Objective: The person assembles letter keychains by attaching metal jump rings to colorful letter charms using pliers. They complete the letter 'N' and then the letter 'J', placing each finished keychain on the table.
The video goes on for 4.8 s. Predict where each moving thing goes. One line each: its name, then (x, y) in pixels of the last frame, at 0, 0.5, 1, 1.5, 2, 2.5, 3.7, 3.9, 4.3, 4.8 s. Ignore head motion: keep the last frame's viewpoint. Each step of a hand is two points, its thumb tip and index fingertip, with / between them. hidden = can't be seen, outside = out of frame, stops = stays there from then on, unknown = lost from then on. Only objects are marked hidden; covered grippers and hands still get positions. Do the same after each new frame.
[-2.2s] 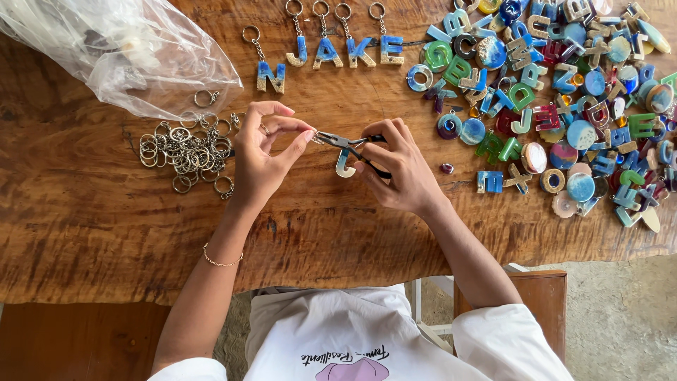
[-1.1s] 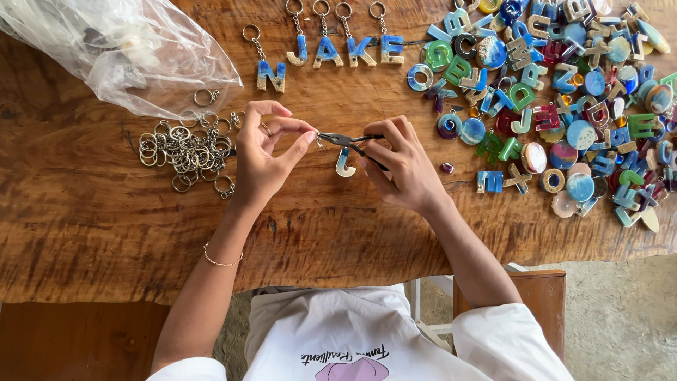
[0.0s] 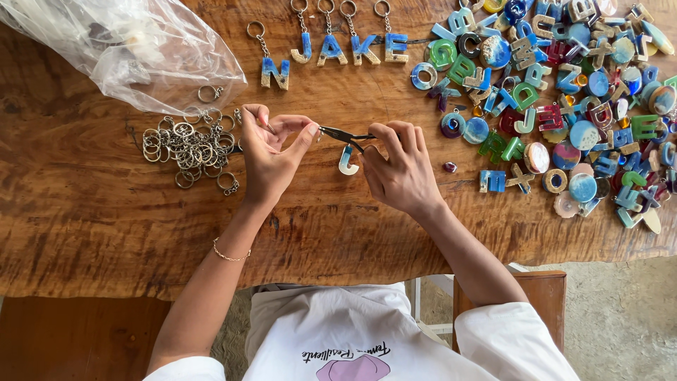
black-handled needle-nose pliers: (352, 139) (356, 142) (356, 142) (356, 142) (355, 138) (367, 123) (373, 122) stops
blue and cream letter J charm: (347, 162) (347, 162) (347, 162) (347, 162) (347, 162) (347, 162) (353, 161) (364, 145) stops
small metal jump ring with keychain hardware: (319, 132) (322, 134) (323, 134) (323, 138) (322, 133) (318, 135) (318, 138) (332, 148) (337, 153) (337, 152)
left hand: (312, 125)/(273, 122) (315, 126)/(276, 120) (315, 127)/(274, 120) (317, 129)/(278, 122) (315, 128)/(275, 119) (315, 128)/(274, 118) (315, 126)/(285, 109) (328, 137)/(302, 117) (335, 146)/(311, 123) (336, 146)/(311, 123)
right hand: (365, 156)/(375, 161) (361, 160)/(371, 161) (359, 160)/(366, 161) (362, 160)/(373, 161) (369, 151)/(377, 156) (371, 144)/(379, 150) (345, 171)/(341, 161) (371, 147)/(351, 139) (360, 150)/(357, 127) (360, 152)/(355, 139)

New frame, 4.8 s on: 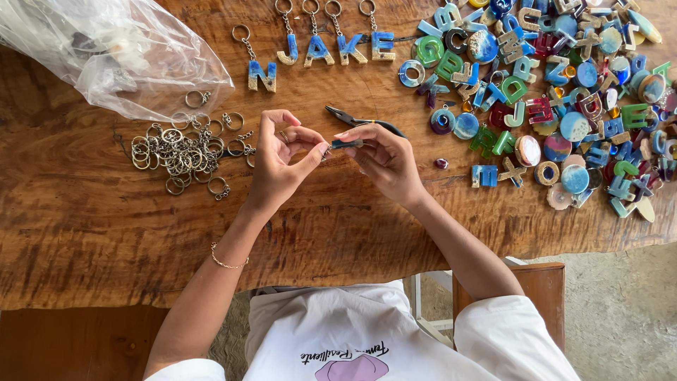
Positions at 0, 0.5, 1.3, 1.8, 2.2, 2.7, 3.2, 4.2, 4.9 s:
black-handled needle-nose pliers: (358, 121) (358, 121) (377, 132) (374, 102) (374, 105) (353, 126) (354, 135) stops
blue and cream letter J charm: (347, 144) (334, 153) (317, 140) (318, 141) (318, 143) (319, 140) (315, 146) (319, 134) (317, 140)
small metal jump ring with keychain hardware: (326, 152) (322, 153) (308, 142) (308, 142) (309, 142) (311, 138) (315, 136) hidden (313, 134)
left hand: (324, 146)/(298, 124) (320, 144)/(293, 123) (306, 130)/(279, 111) (306, 130)/(280, 108) (307, 131)/(282, 109) (308, 130)/(285, 111) (311, 134)/(288, 114) (314, 134)/(312, 127) (310, 135)/(309, 136)
right hand: (348, 151)/(343, 138) (342, 154)/(340, 139) (390, 151)/(401, 153) (399, 111)/(401, 149) (388, 118)/(391, 145) (363, 141)/(385, 149) (365, 147)/(381, 154) (365, 145)/(388, 153) (360, 149)/(379, 155)

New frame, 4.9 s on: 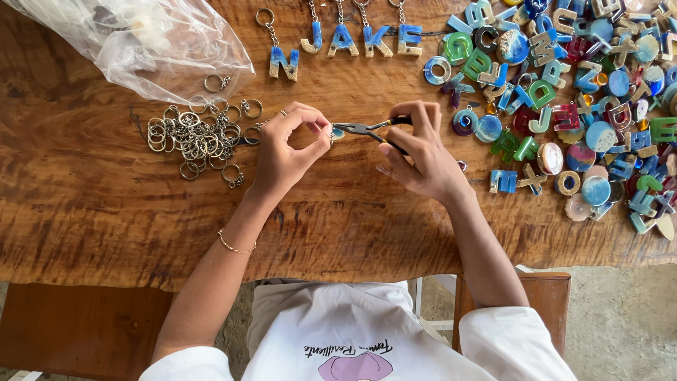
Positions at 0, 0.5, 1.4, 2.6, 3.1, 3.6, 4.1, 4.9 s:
blue and cream letter J charm: (336, 133) (336, 132) (339, 138) (336, 136) (340, 139) (339, 141) (340, 141) (323, 136)
left hand: (330, 128)/(329, 128) (327, 126)/(326, 127) (331, 132)/(331, 132) (329, 129)/(329, 130) (332, 134)/(334, 134) (332, 135)/(334, 135) (333, 136)/(333, 137) (344, 133)/(340, 120)

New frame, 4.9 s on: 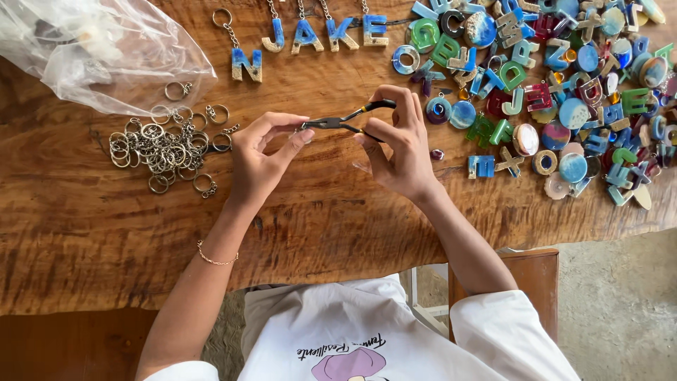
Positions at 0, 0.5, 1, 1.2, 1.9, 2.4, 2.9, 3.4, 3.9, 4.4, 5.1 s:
blue and cream letter J charm: (291, 138) (279, 136) (274, 135) (272, 139) (276, 134) (272, 133) (274, 135) hidden hidden hidden hidden
small metal jump ring with keychain hardware: (300, 127) (297, 120) (294, 118) (295, 120) (298, 123) (295, 124) (289, 127) (286, 129) (285, 128) (286, 129) (289, 132)
left hand: (312, 132)/(307, 119) (299, 124)/(298, 119) (293, 122)/(296, 119) (293, 125)/(295, 122) (298, 128)/(301, 125) (297, 127)/(295, 122) (298, 128)/(296, 123) (298, 129)/(296, 124) (298, 129)/(296, 125) (298, 130)/(295, 125) (302, 134)/(297, 130)

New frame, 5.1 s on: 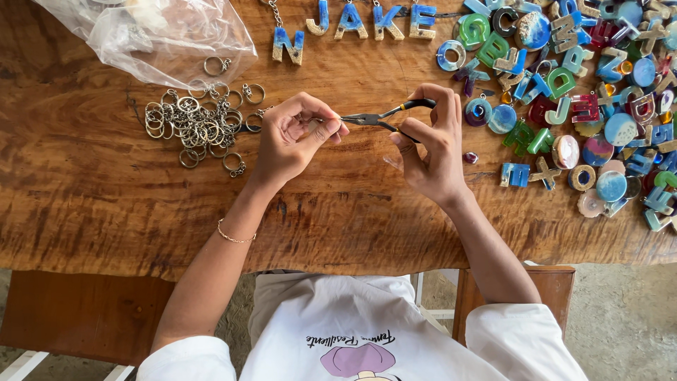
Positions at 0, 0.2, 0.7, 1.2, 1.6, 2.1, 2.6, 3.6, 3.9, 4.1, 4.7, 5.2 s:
blue and cream letter J charm: hidden hidden hidden hidden hidden hidden hidden (328, 130) (328, 132) (330, 133) (340, 124) (341, 126)
small metal jump ring with keychain hardware: (328, 120) (331, 122) (341, 119) (334, 115) (336, 117) (336, 118) (336, 117) (337, 115) (338, 116) (338, 117) (341, 109) (338, 110)
left hand: (340, 123)/(336, 118) (340, 126)/(338, 121) (340, 124)/(339, 117) (336, 120)/(338, 116) (335, 119)/(337, 114) (338, 120)/(337, 113) (338, 123)/(336, 116) (341, 117)/(338, 111) (342, 118)/(338, 113) (342, 118)/(340, 113) (335, 113)/(333, 108) (333, 111)/(334, 111)

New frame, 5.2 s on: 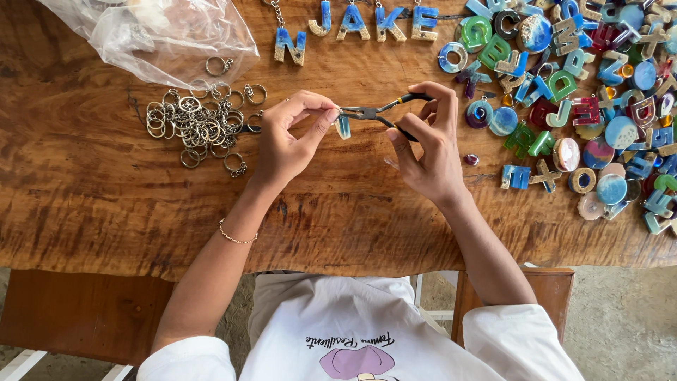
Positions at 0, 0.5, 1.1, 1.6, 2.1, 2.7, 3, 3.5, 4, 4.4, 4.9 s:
right hand: (389, 126)/(401, 138) (389, 125)/(403, 139) (387, 128)/(404, 146) (387, 129)/(401, 146) (385, 128)/(392, 146) (384, 128)/(386, 143) (380, 132)/(380, 146) (386, 128)/(393, 140) (388, 126)/(399, 141) stops

